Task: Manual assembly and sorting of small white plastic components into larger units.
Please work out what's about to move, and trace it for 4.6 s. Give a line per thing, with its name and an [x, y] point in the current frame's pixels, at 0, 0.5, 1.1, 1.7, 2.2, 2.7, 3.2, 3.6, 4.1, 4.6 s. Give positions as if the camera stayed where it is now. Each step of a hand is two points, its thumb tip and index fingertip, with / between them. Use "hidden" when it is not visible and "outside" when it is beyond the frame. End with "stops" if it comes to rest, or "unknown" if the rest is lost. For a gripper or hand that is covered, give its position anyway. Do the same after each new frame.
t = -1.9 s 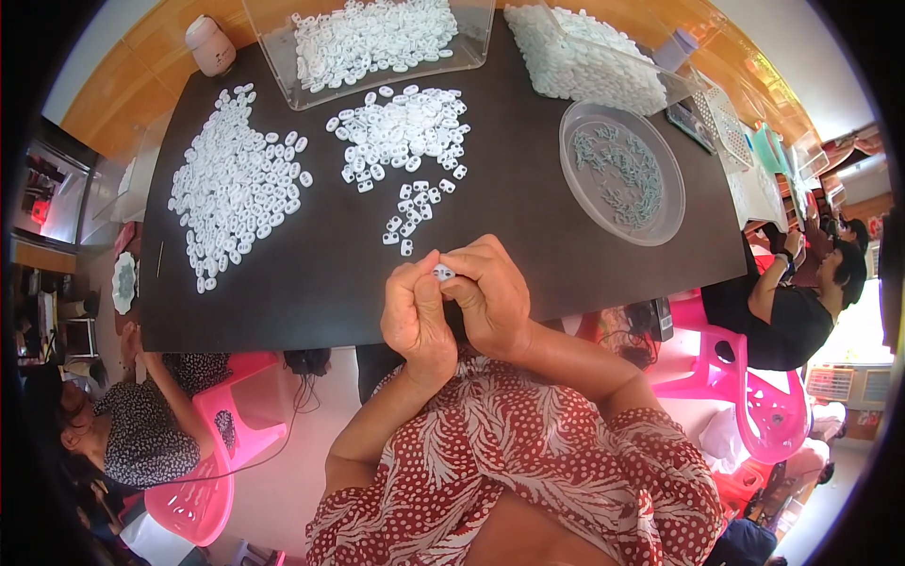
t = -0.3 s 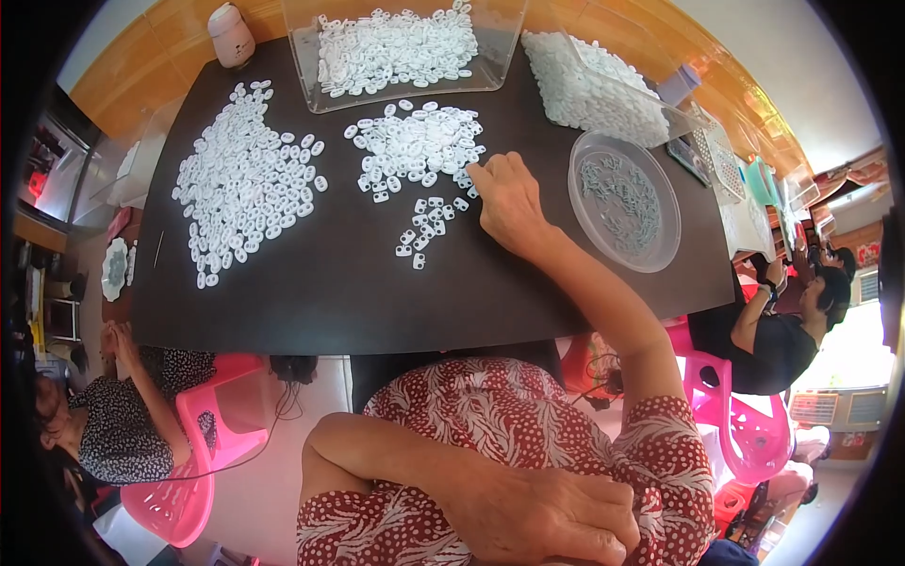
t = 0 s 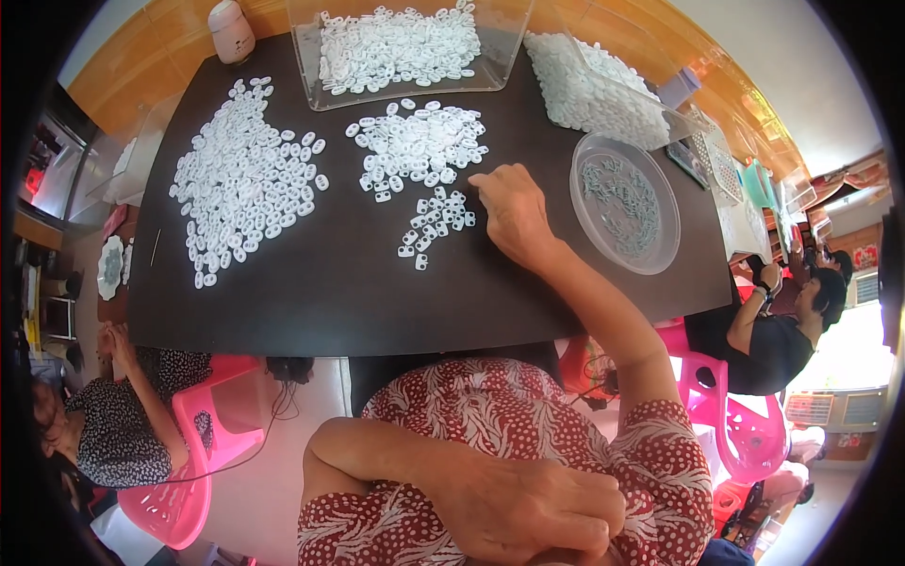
white oval cord lock shell: hidden [448, 176] [473, 191] [486, 197] [503, 215] [508, 198] stops
left hand: outside outside outside/[497, 543] [489, 383]/[481, 364] [466, 250]/[468, 240] [471, 212]/[473, 211] [456, 203]/[467, 200] [448, 207]/[462, 199] [450, 196]/[463, 195] [457, 208]/[461, 208]
right hand: [490, 195]/[475, 184] [467, 189]/[457, 178] [487, 191]/[482, 181] [491, 204]/[497, 203] [507, 219]/[517, 217] [555, 234]/[566, 233] [608, 203]/[608, 198] [573, 187]/[575, 184] [571, 188]/[574, 191] [583, 176]/[582, 176]

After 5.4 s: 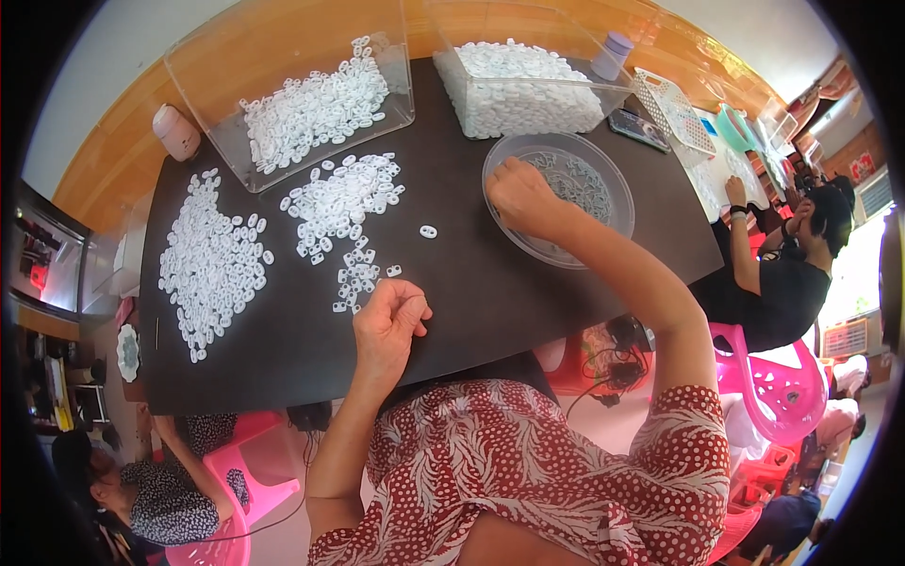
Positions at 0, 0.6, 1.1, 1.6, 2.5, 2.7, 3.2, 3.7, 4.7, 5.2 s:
white oval cord lock shell: [428, 231] [428, 231] [428, 231] [428, 231] [428, 231] [428, 231] [428, 231] [428, 231] [432, 230] [402, 290]
white two-hole plastic insert: hidden [411, 306] [411, 300] [402, 305] [402, 316] [403, 317] [399, 313] [400, 314] [390, 313] [387, 310]
small metal spring: hidden hidden hidden [416, 300] [407, 313] [406, 313] [401, 310] [405, 310] [400, 307] [394, 303]
left hand: [420, 296]/[418, 297] [406, 298]/[409, 301] [403, 296]/[407, 293] [402, 306]/[402, 293] [404, 320]/[402, 308] [405, 319]/[404, 310] [400, 319]/[397, 304] [400, 317]/[401, 304] [393, 316]/[389, 297] [391, 311]/[389, 294]
right hand: [503, 198]/[502, 193] [508, 191]/[510, 184] [516, 206]/[513, 199] [425, 301]/[421, 287] [413, 312]/[412, 298] [411, 312]/[410, 300] [407, 309]/[406, 300] [414, 306]/[413, 301] [437, 232]/[435, 224] [409, 285]/[405, 278]

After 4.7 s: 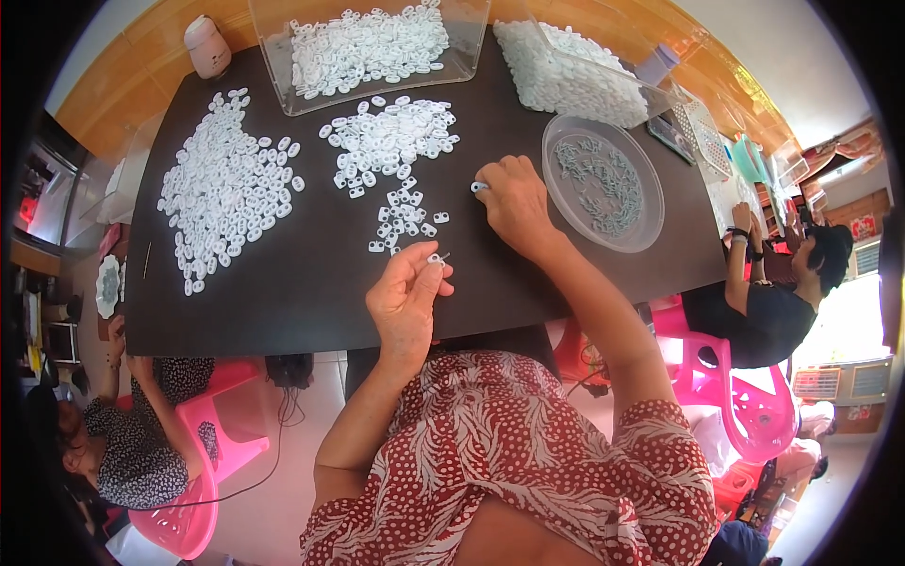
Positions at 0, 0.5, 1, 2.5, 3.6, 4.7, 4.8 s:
white oval cord lock shell: [478, 187] [451, 238] [444, 245] [435, 258] [438, 275] [431, 290] [431, 290]
white two-hole plastic insert: [434, 260] [431, 257] [431, 262] [432, 265] [437, 282] [431, 293] [431, 293]
left hand: [438, 264]/[435, 244] [437, 259]/[435, 241] [435, 262]/[433, 247] [423, 257]/[428, 244] [423, 280]/[427, 261] [416, 297]/[423, 286] [416, 296]/[423, 286]
right hand: [483, 190]/[484, 182] [461, 234]/[456, 227] [453, 241]/[449, 233] [446, 269]/[441, 246] [443, 284]/[447, 258] [431, 299]/[439, 279] [431, 298]/[438, 279]

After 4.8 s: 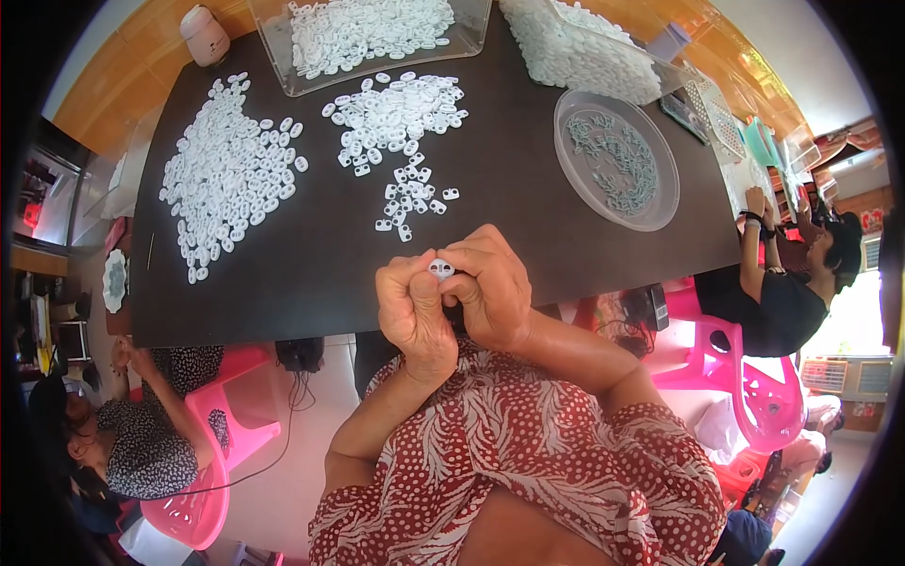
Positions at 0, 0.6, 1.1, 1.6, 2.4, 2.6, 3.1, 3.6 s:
white oval cord lock shell: [441, 269] [533, 127] hidden hidden hidden hidden hidden hidden
white two-hole plastic insert: [441, 272] [533, 128] hidden hidden hidden hidden hidden hidden
white two-hole plastic insert: hidden hidden hidden hidden hidden [475, 253] [468, 261] [450, 242]
left hand: [425, 275]/[433, 264] [449, 218]/[457, 201] [448, 193]/[458, 190] [480, 215]/[492, 201] [482, 253]/[483, 246] [481, 254]/[483, 242] [471, 260]/[475, 249] [453, 246]/[453, 234]
right hand: [441, 277]/[449, 257] [546, 129]/[547, 123] outside [585, 154]/[582, 150] [591, 157]/[589, 153] [587, 161]/[587, 157] [569, 159]/[574, 157] [578, 164]/[582, 162]

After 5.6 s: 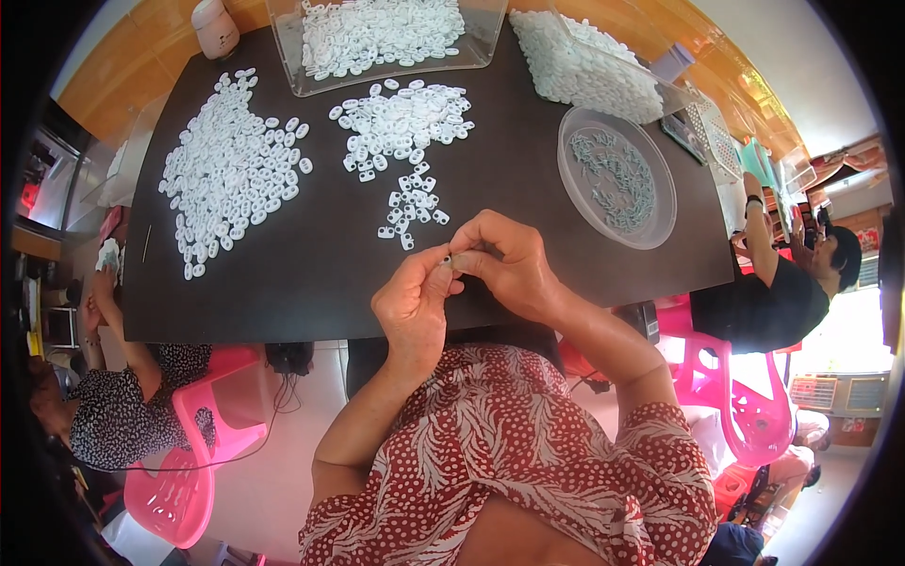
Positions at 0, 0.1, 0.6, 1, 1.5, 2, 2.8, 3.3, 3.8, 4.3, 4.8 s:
white two-hole plastic insert: [447, 260] [447, 254] [422, 236] [425, 233] [427, 238] [430, 235] [429, 242] stops
small metal spring: [451, 259] [451, 253] [433, 233] [436, 232] [439, 235] [442, 232] [438, 239] hidden hidden hidden hidden
white oval cord lock shell: hidden hidden hidden [470, 137] [474, 148] [458, 211] [445, 227] [439, 230] stops
left hand: [447, 261]/[451, 249] [447, 257]/[450, 244] [422, 238]/[423, 224] [423, 235]/[425, 221] [426, 240]/[429, 224] [430, 238]/[432, 221] [429, 244]/[431, 225] [430, 244]/[430, 227] [430, 244]/[423, 219] [428, 244]/[426, 222] [428, 243]/[426, 229]
right hand: [461, 254]/[461, 248] [460, 253]/[460, 243] [461, 183]/[460, 178] [472, 147]/[472, 136] [476, 157]/[486, 149] [469, 209]/[462, 208] [457, 226]/[450, 220] [451, 230]/[445, 224] [449, 233]/[447, 226] [452, 239]/[446, 230] [452, 241]/[444, 232]

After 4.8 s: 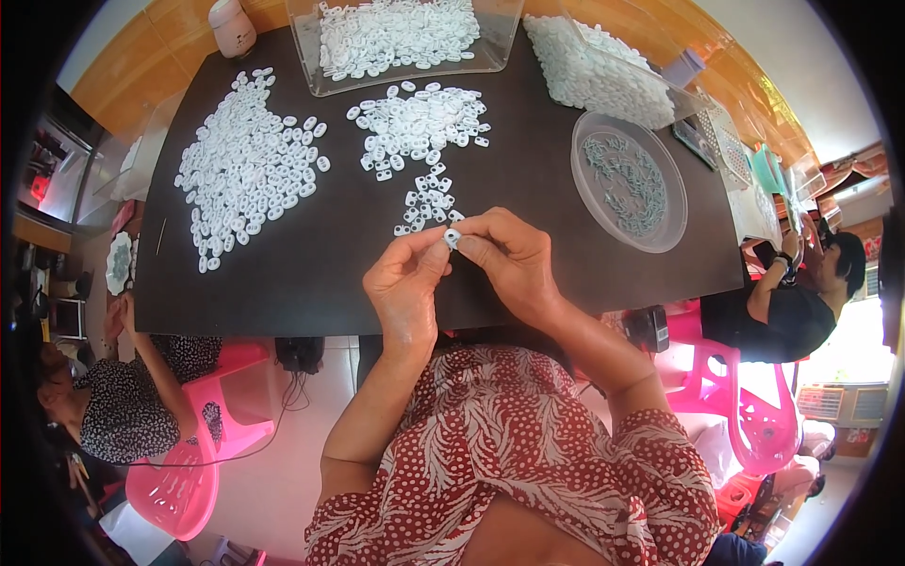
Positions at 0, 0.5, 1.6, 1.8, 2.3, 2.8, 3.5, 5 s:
white two-hole plastic insert: [448, 243] [451, 246] [452, 253] [449, 253] [448, 260] [445, 262] [448, 271] hidden
white oval cord lock shell: [452, 238] [453, 242] [455, 247] [453, 247] [450, 254] [446, 256] [448, 268] hidden
left hand: [444, 244]/[441, 230] [451, 244]/[447, 224] [444, 252]/[444, 228] [440, 253]/[442, 232] [437, 259]/[437, 245] [432, 261]/[432, 245] [432, 274]/[438, 257] [472, 187]/[486, 179]
right hand: [466, 242]/[459, 233] [470, 243]/[462, 233] [464, 262]/[464, 239] [461, 263]/[460, 238] [457, 265]/[457, 236] [450, 273]/[456, 238] [451, 276]/[459, 253] [618, 40]/[621, 30]

